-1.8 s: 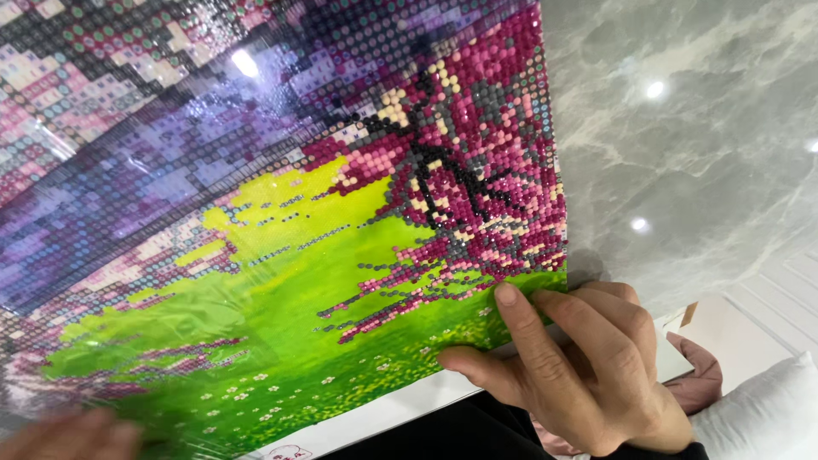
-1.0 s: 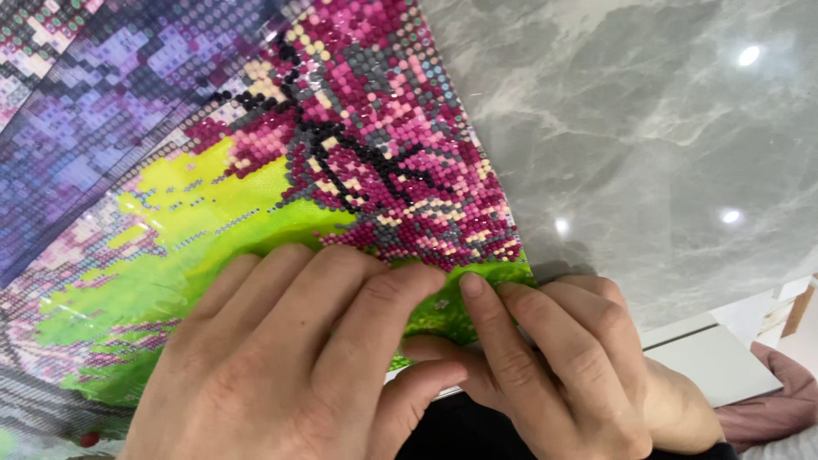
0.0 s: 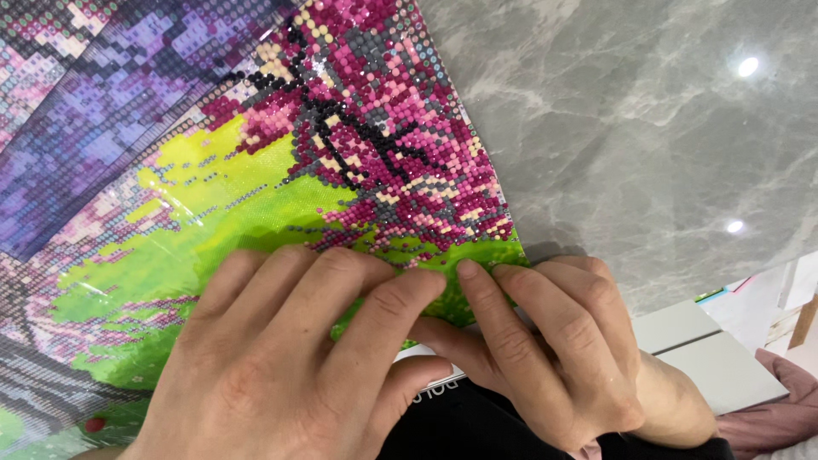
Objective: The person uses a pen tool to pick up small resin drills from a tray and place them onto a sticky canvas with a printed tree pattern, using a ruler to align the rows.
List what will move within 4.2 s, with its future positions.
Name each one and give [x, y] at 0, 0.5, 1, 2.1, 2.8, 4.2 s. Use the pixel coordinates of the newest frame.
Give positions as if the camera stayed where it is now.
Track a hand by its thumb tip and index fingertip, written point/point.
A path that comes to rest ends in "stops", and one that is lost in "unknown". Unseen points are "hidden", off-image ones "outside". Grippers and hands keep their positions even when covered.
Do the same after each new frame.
left hand: [468, 349]/[428, 278] [408, 417]/[394, 298] [255, 456]/[206, 389] outside/[95, 439] outside outside
right hand: [417, 305]/[475, 270] [395, 319]/[446, 258] [394, 335]/[453, 260] [411, 392]/[445, 319] [414, 332]/[429, 289] [357, 454]/outside

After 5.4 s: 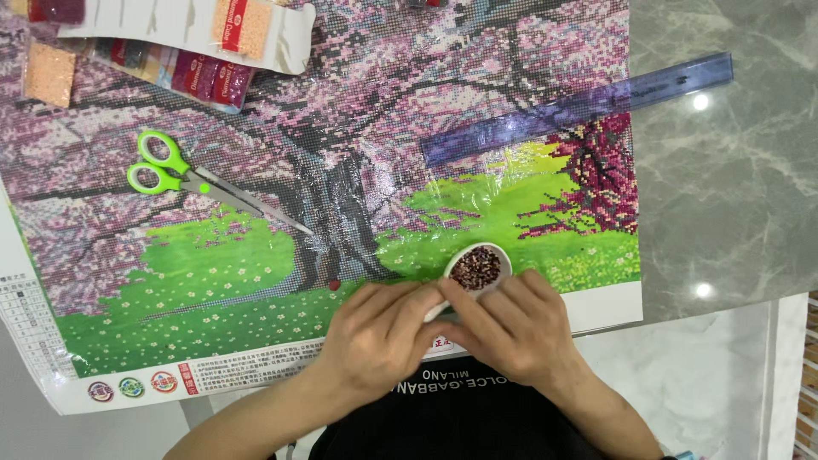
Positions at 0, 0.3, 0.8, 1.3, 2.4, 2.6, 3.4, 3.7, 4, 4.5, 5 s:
white duck-shaped spoon tray of drills: [474, 273] [484, 277] [506, 275] [642, 222] [702, 163] stops
translucent blue ruler: [582, 109] [582, 109] [582, 109] [582, 109] [582, 109] [582, 109] [582, 109] [582, 109] [582, 109] [580, 107] [587, 6]
left hand: [460, 331]/[437, 296] [428, 422]/[421, 364] unknown
right hand: [435, 320]/[448, 283] [430, 365]/[434, 318] [512, 320]/[538, 329] [665, 262]/[668, 275] [435, 259]/[410, 236] [424, 249]/[411, 235] [462, 201]/[465, 189] [458, 191]/[464, 180] [566, 93]/[558, 84] [750, 21]/[713, 30] [752, 22]/[710, 40]

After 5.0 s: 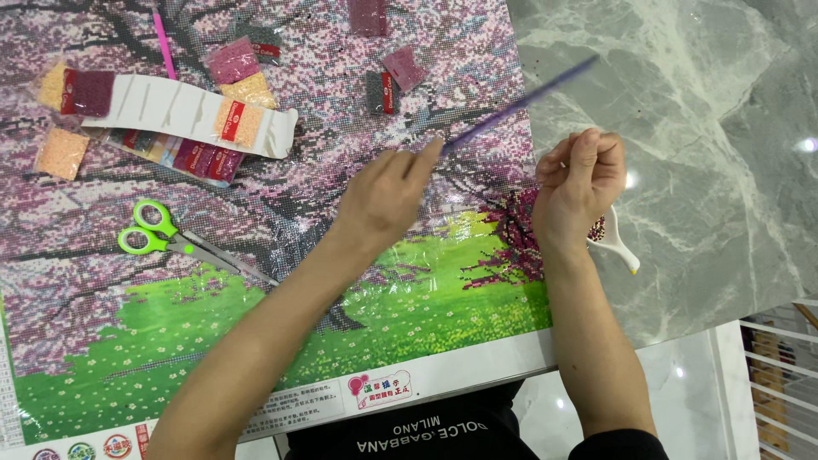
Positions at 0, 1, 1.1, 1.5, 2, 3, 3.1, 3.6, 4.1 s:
translucent blue ruler: [498, 118] [401, 136] [397, 173] [303, 178] [272, 202] [222, 285] [222, 285] [232, 316] [232, 316]
translucent white drill pen: [227, 256] [227, 256] [227, 256] [195, 244] [196, 239] [225, 248] [225, 248] [256, 228] [318, 257]
dark grey drill packet with red label: [381, 92] [381, 92] [381, 92] [337, 53] stops
left hand: [418, 172]/[434, 149] [342, 190]/[357, 161] [330, 227]/[352, 195] [251, 250]/[269, 213] [232, 280]/[241, 243] [146, 343]/[177, 316] [157, 323]/[184, 298] [232, 250]/[243, 232] [329, 259]/[318, 254]
right hand: [598, 133]/[579, 142] [548, 145]/[539, 162] [541, 149]/[534, 165] [516, 165]/[515, 181] [513, 171]/[511, 183] [328, 406]/[343, 400] [325, 403]/[335, 402] [365, 307]/[356, 302] [396, 256]/[392, 244]

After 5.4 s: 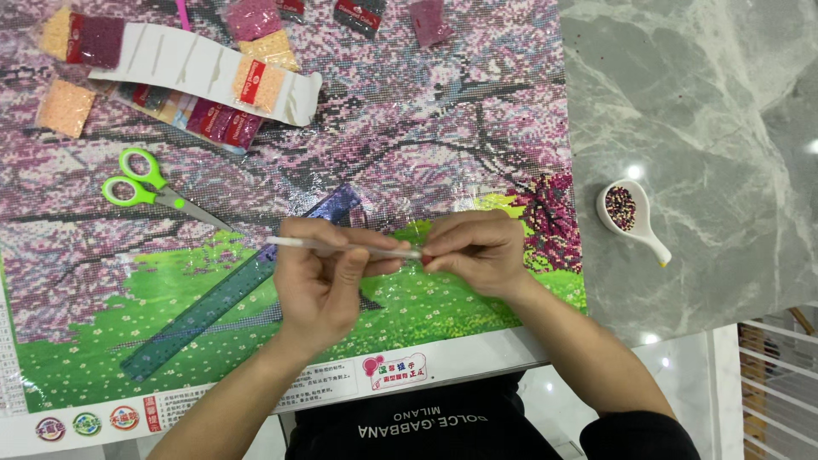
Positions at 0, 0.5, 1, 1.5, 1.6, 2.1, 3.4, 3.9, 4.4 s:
white duck-shaped spoon tray of drills: [628, 213] [628, 213] [628, 213] [627, 206] [633, 209] [606, 219] [507, 254] stops
translucent white drill pen: [345, 248] [273, 220] [321, 218] [403, 226] [388, 209] [397, 232] [467, 288] [479, 291] [483, 287]
small red wax piece: [426, 256] hidden hidden hidden hidden hidden [409, 197] stops
left hand: [357, 247]/[341, 241] [279, 226]/[271, 205] [348, 227]/[347, 224] [413, 253]/[398, 266] [392, 242]/[377, 247] [421, 259]/[410, 249] [492, 257]/[509, 261] stops
right hand: [422, 264]/[424, 251] [366, 267]/[373, 258] [632, 241]/[687, 217] [645, 237]/[654, 228] [655, 236]/[660, 227] [670, 226]/[646, 212] [534, 258]/[511, 246] [538, 266]/[516, 251] [534, 266]/[513, 250]

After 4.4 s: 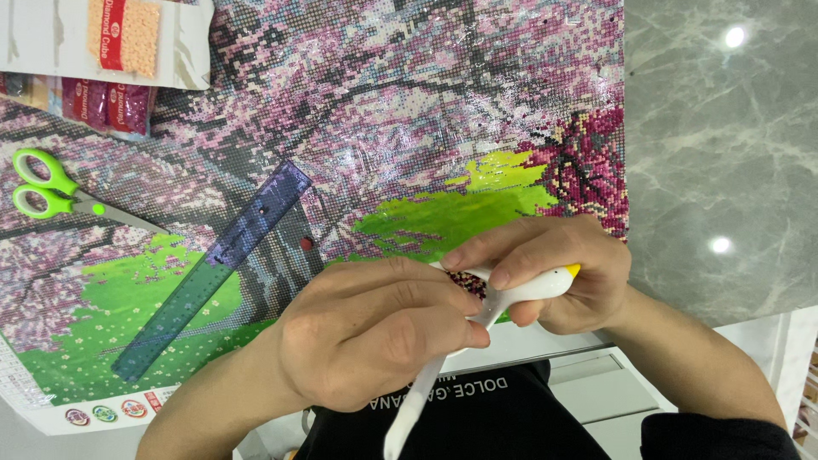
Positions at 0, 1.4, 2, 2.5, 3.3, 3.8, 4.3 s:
white duck-shaped spoon tray of drills: [488, 291] [556, 196] outside outside outside outside outside
translucent white drill pen: [423, 385] [301, 282] [602, 51] [611, 68] [622, 71] [626, 88] [631, 96]
left hand: [441, 339]/[479, 333] [460, 341]/[394, 291] [657, 87]/[644, 68] [669, 78]/[655, 67] [675, 63]/[662, 65] [676, 76]/[665, 70] [677, 71]/[665, 82]
right hand: [524, 316]/[499, 278] [651, 168]/[641, 148] outside outside outside outside unknown

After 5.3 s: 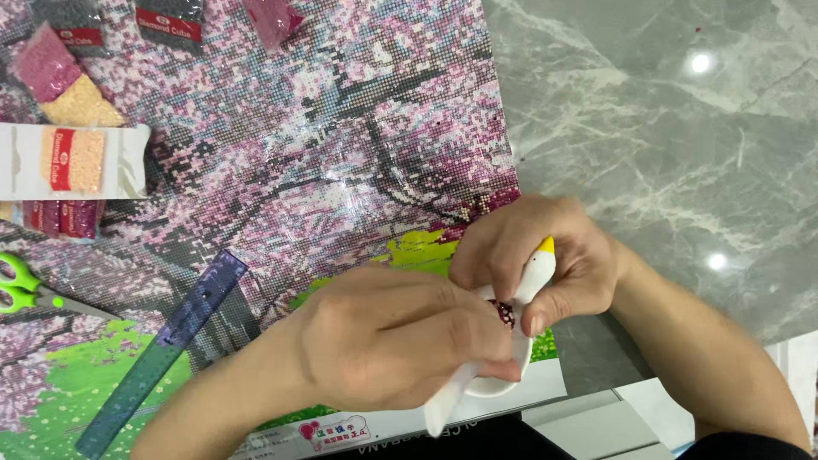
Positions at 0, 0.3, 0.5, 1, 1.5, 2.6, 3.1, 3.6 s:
white duck-shaped spoon tray of drills: [514, 319] [515, 306] [514, 303] [509, 294] [518, 307] [519, 305] [523, 267] hidden
translucent white drill pen: [456, 387] [489, 406] [489, 406] [458, 383] [386, 414] [494, 411] [415, 381] [450, 120]
left hand: [512, 359]/[503, 354] [500, 353]/[521, 370] [503, 347]/[522, 365] [522, 370]/[504, 360] [506, 397]/[473, 377] [500, 352]/[510, 356] [523, 377]/[499, 365] [523, 168]/[512, 160]
right hand: [529, 329]/[504, 295] [531, 338]/[503, 301] [528, 332]/[502, 296] [533, 302]/[510, 274] [569, 301]/[541, 264] [561, 317]/[534, 281] [575, 248]/[550, 218] unknown

